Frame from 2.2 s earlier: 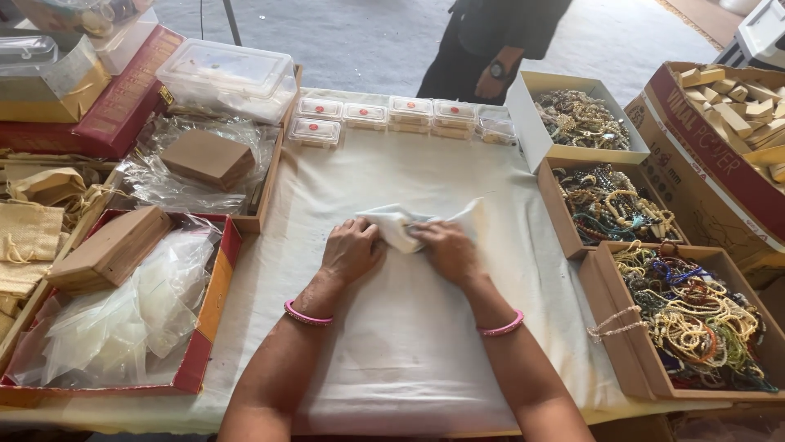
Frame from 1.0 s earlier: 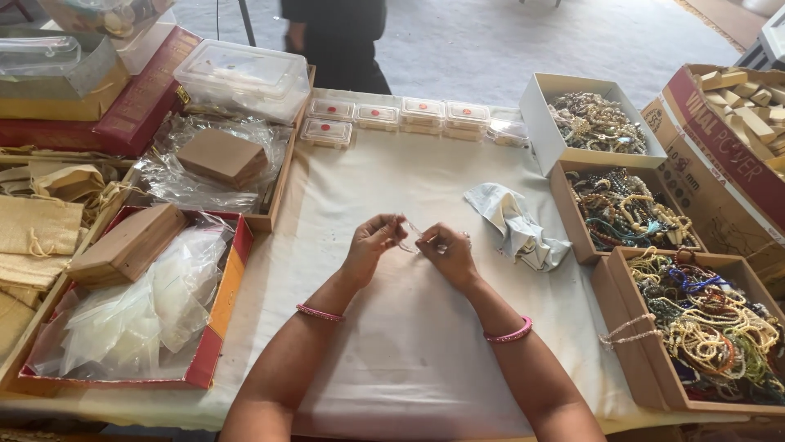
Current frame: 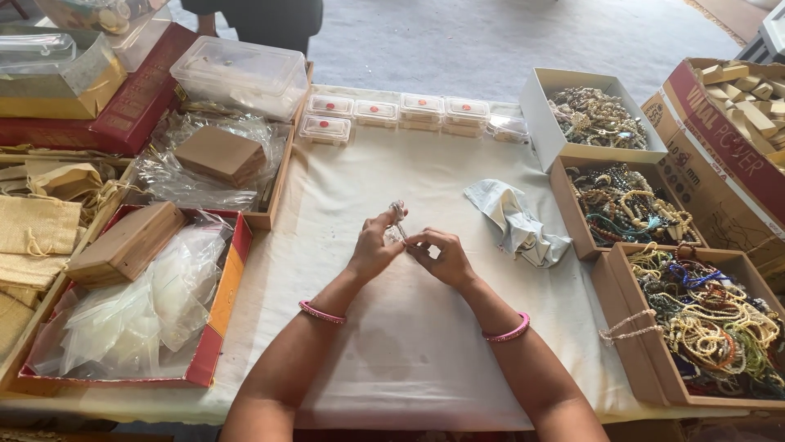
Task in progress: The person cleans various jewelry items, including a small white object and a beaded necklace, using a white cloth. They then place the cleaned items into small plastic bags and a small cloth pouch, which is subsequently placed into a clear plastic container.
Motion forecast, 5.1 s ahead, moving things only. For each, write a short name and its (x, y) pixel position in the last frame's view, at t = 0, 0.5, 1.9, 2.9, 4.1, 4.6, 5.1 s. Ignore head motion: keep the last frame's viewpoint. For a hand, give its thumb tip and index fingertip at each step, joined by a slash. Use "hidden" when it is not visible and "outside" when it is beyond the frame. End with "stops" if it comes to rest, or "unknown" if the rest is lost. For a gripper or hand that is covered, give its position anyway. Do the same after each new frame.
white cloth: (516, 223) (516, 223) (503, 211) (409, 203) (405, 219) (471, 207) (473, 204)
clear beaded necklace: (400, 223) (414, 243) (403, 228) (401, 239) hidden (412, 242) (422, 238)
left hand: (402, 241)/(402, 206) (407, 240)/(415, 242) (403, 230)/(404, 232) (407, 238)/(408, 232) (402, 232)/(408, 227) (409, 231)/(409, 230) (418, 223)/(415, 219)
right hand: (411, 250)/(408, 240) (423, 237)/(429, 228) (504, 229)/(508, 202) (423, 229)/(422, 215) (409, 244)/(414, 227) (466, 218)/(473, 204) (468, 215)/(476, 202)

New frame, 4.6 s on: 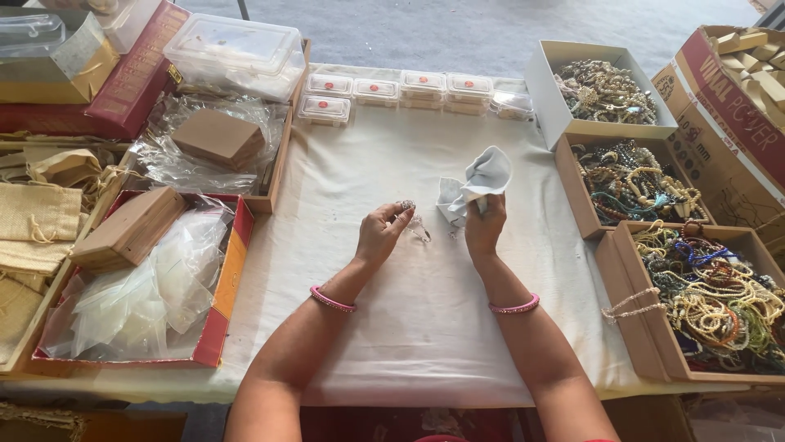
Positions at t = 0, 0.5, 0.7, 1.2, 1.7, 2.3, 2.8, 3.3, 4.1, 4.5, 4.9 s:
white cloth: (476, 184) (476, 181) (481, 180) (476, 182) (531, 193) (429, 205) (435, 170) (469, 174) (495, 165) (421, 191) (459, 153)
clear beaded necklace: (415, 221) (425, 217) (425, 210) (434, 200) (478, 195) (432, 202) (402, 206) (420, 206) (422, 204) (382, 204) (415, 203)
left hand: (412, 210)/(411, 209) (421, 202)/(418, 197) (430, 188)/(430, 187) (442, 173)/(448, 181) (481, 148)/(484, 145) (378, 206)/(357, 168) (375, 201)/(369, 197) stops
right hand: (470, 196)/(478, 181) (472, 193)/(481, 179) (471, 193)/(479, 178) (468, 196)/(476, 179) (517, 196)/(529, 187) (415, 223)/(419, 202) (441, 205)/(444, 182) (476, 198)/(481, 187) (474, 191)/(478, 182) (414, 222)/(417, 194) (462, 196)/(457, 174)

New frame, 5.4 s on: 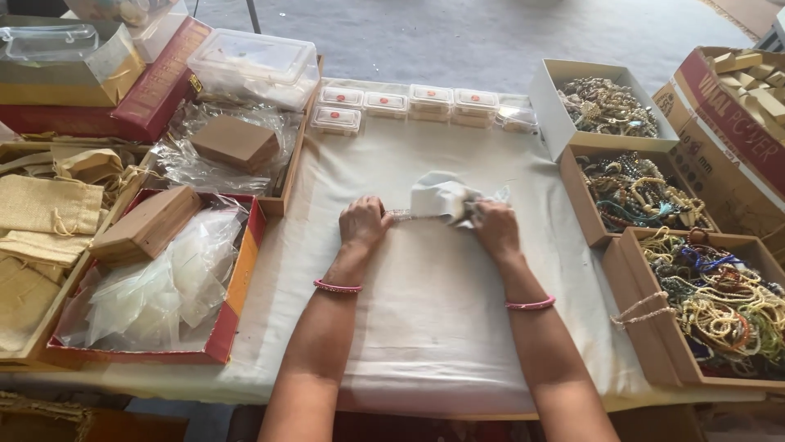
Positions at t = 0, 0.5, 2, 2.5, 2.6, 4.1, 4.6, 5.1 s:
white cloth: (446, 200) (417, 211) (419, 190) (496, 174) (484, 166) (531, 205) stops
clear beaded necklace: (402, 215) (458, 214) (467, 214) (440, 213) (433, 215) (429, 220) (429, 221) (417, 217)
left hand: (394, 216)/(381, 211) (389, 211)/(386, 205) (399, 219)/(396, 213) (396, 217)/(394, 208) (396, 218)/(394, 203) (414, 206)/(421, 214) (430, 225)/(427, 222) (414, 216)/(416, 192)
right hand: (467, 215)/(473, 208) (409, 249)/(397, 221) (427, 223)/(424, 198) (494, 199)/(500, 185) (470, 203)/(471, 183) (435, 212)/(441, 209) (432, 216)/(439, 208) (422, 228)/(420, 216)

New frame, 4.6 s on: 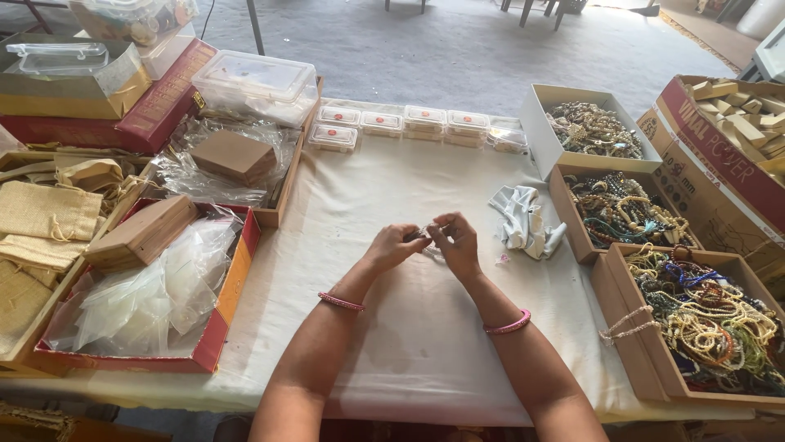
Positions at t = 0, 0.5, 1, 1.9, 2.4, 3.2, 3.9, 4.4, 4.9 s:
left hand: (426, 239)/(423, 237) (410, 231)/(412, 207) (408, 213)/(415, 210) (421, 230)/(424, 233) (418, 235)/(417, 230) (425, 224)/(427, 227) (430, 250)/(421, 241) (308, 150)/(300, 143) (205, 180)/(205, 177)
right hand: (428, 230)/(434, 223) (418, 242)/(416, 231) (430, 229)/(437, 222) (431, 228)/(433, 220) (427, 233)/(425, 220) (450, 216)/(417, 220) (431, 224)/(417, 225) (424, 222)/(408, 227) (419, 224)/(405, 228)

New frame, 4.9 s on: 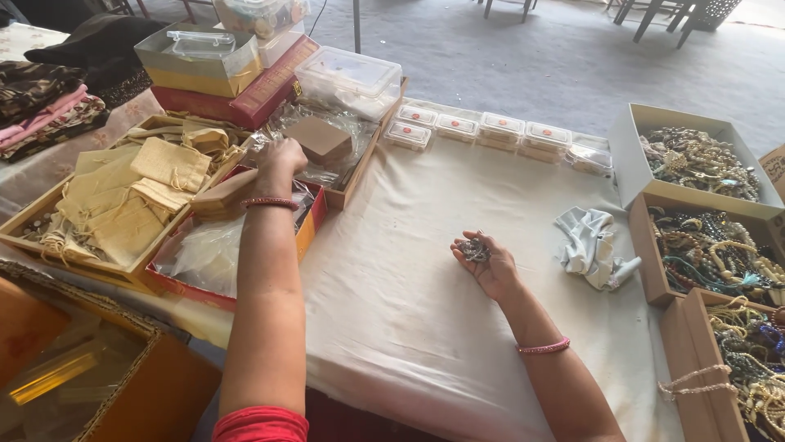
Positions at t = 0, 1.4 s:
left hand: (293, 160)/(293, 156) (311, 107)/(313, 105)

